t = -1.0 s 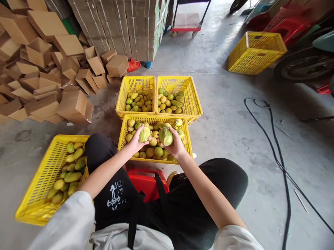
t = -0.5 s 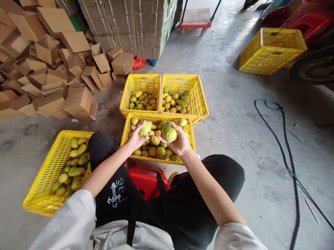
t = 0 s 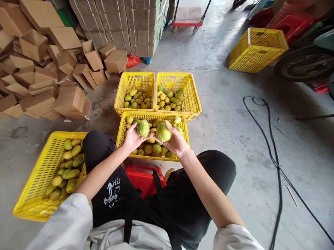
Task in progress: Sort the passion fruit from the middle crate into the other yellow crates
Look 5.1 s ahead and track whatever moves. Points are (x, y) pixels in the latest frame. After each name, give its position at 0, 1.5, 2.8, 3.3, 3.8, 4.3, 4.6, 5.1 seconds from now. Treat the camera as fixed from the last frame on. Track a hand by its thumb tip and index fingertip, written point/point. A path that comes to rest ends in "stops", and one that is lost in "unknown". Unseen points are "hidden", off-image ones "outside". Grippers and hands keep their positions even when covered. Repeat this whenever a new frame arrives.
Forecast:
left hand: (138, 123)/(146, 121) (140, 123)/(144, 120) (138, 123)/(146, 120) (142, 124)/(152, 128) (141, 123)/(148, 123) (138, 124)/(146, 119) (143, 123)/(147, 122) (138, 124)/(145, 121)
right hand: (166, 127)/(163, 125) (169, 124)/(161, 124) (169, 127)/(161, 124) (165, 127)/(156, 127) (167, 127)/(159, 126) (168, 127)/(161, 123) stops

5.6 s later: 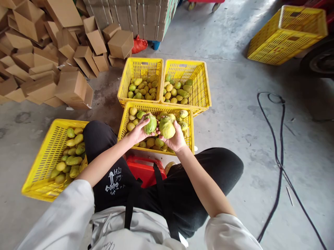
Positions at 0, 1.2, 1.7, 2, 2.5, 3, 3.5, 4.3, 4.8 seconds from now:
left hand: (150, 119)/(152, 114) (147, 114)/(151, 114) (145, 115)/(152, 112) (150, 116)/(154, 114) (145, 115)/(153, 112) (149, 116)/(156, 115) (146, 115)/(152, 114) (145, 116)/(154, 114) (153, 120)/(154, 119)

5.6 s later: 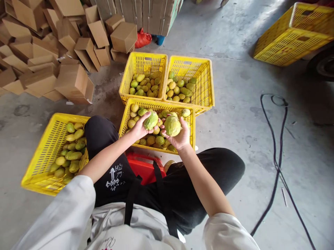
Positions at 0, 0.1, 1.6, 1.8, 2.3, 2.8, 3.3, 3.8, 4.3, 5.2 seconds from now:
right hand: (180, 117)/(170, 116) (181, 117)/(171, 115) (180, 117)/(173, 113) (182, 116)/(176, 111) (182, 117)/(176, 113) (178, 118)/(173, 113) (182, 118)/(175, 112) (178, 116)/(169, 115) (186, 116)/(175, 114) (182, 117)/(173, 114)

